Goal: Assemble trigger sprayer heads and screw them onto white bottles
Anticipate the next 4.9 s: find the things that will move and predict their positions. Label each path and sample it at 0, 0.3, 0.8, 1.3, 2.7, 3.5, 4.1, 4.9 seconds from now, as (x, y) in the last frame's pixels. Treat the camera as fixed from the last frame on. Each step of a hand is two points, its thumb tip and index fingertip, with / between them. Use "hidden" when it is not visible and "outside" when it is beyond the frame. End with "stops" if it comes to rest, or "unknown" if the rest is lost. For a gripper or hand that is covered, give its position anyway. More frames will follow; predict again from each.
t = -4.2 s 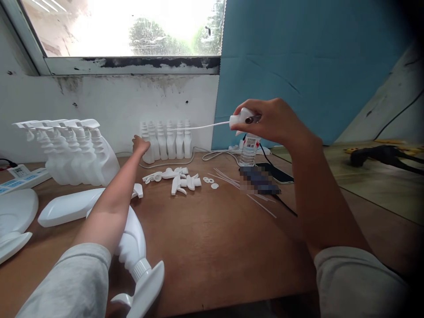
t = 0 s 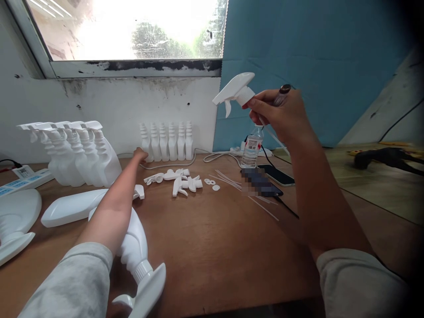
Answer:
white trigger sprayer head: (236, 91) (226, 102) (207, 129) (205, 137) (192, 140) (192, 142) stops
thin white dip tube: (273, 134) (266, 144) (264, 144) (263, 144) hidden hidden hidden hidden
slim metal hand tool: (281, 95) (262, 106) (229, 128) (219, 139) hidden (220, 135) (215, 141) (218, 138)
left hand: (150, 150)/(146, 150) (151, 133)/(147, 128) (203, 116)/(212, 132) (214, 128)/(209, 132) (198, 131)/(195, 136) (200, 134)/(196, 138) stops
right hand: (246, 102)/(244, 109) (242, 114)/(239, 119) (222, 132)/(221, 136) (219, 140)/(214, 141) unknown

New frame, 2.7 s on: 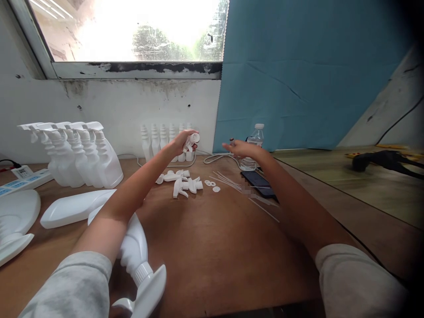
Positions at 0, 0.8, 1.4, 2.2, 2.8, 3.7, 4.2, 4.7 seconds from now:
white trigger sprayer head: (193, 141) (193, 143) (196, 142) (194, 145) (194, 145) (194, 143) (191, 149) (187, 155)
slim metal hand tool: hidden (221, 137) (217, 142) (219, 140) (220, 141) (220, 140) (210, 152) (224, 143)
left hand: (199, 133)/(196, 137) (200, 136)/(197, 140) (199, 136)/(197, 140) (200, 139)/(196, 143) (199, 139)/(195, 142) (203, 139)/(197, 142) (202, 147)/(196, 148) (194, 146)/(191, 145)

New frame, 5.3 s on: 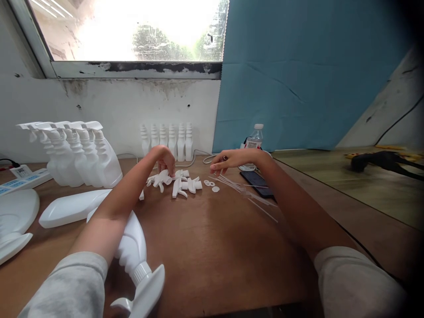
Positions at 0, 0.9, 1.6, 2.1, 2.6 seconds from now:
slim metal hand tool: (222, 159) (125, 248) (239, 142) (238, 109) (223, 117)
white plastic bottle: (132, 243) (127, 232) (167, 171) (183, 140) (179, 148)
white trigger sprayer head: (145, 290) (144, 293) (213, 110) (226, 89) (209, 98)
left hand: (172, 177)/(172, 177) (178, 144)/(178, 146) (159, 109)/(164, 102) (191, 158)/(194, 125) (181, 154)/(190, 140)
right hand: (212, 171)/(213, 175) (146, 263)/(129, 290) (197, 149)/(198, 130) (209, 97)/(218, 107) (196, 108)/(205, 116)

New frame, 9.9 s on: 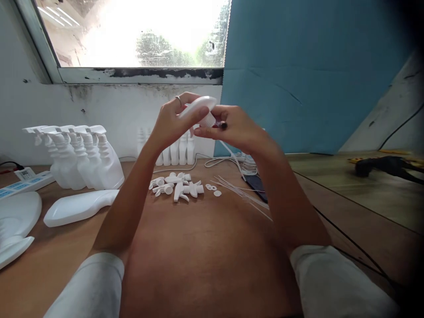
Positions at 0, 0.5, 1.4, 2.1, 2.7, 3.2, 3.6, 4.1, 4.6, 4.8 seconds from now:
slim metal hand tool: (217, 125) (215, 129) (220, 140) (212, 130) (198, 138) (201, 135) (208, 137) (200, 147) (207, 144) (211, 156)
white trigger sprayer head: (201, 110) (188, 115) (164, 111) (175, 140) (176, 139) (178, 144) (181, 148) (177, 150) (166, 166) (161, 172)
thin white dip tube: (232, 157) (231, 147) (237, 163) hidden hidden hidden hidden hidden hidden hidden
small white ring gasket: hidden hidden hidden hidden hidden hidden hidden (181, 144) (188, 156) (201, 166)
left hand: (207, 108)/(200, 107) (195, 106)/(189, 113) (171, 99)/(162, 109) (179, 130)/(175, 136) (178, 130)/(176, 135) unknown
right hand: (194, 132)/(203, 131) (196, 123)/(202, 130) (210, 149)/(213, 150) (202, 122)/(204, 133) (187, 138)/(191, 143) (193, 131)/(198, 138) (200, 135)/(203, 139) (189, 147)/(181, 143) (191, 151)/(189, 159) (198, 170)/(203, 176)

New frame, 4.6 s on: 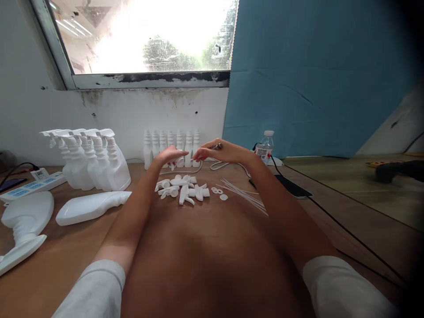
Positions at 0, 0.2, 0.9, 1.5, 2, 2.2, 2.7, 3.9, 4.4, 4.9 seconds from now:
slim metal hand tool: (213, 148) (218, 160) (234, 157) (244, 152) (245, 152) (247, 150) (230, 132) (262, 115) (323, 98) (396, 78)
white trigger sprayer head: (171, 169) (167, 174) (167, 186) hidden hidden hidden hidden hidden hidden hidden
white plastic bottle: (89, 208) (89, 208) (89, 208) (83, 208) (86, 207) (84, 206) (166, 185) hidden (169, 163) (186, 152)
white trigger sprayer head: hidden hidden (141, 197) (141, 199) (140, 201) (138, 194) (150, 137) (252, 96) (325, 71) (398, 47)
small white ring gasket: (195, 159) (207, 169) (213, 201) stops
right hand: (197, 154)/(195, 162) (205, 174)/(209, 179) (223, 174)/(221, 175) (227, 169)/(223, 172) (228, 168)/(225, 172) (228, 168)/(225, 171) (206, 136)/(204, 146) (228, 113)/(223, 103) unknown

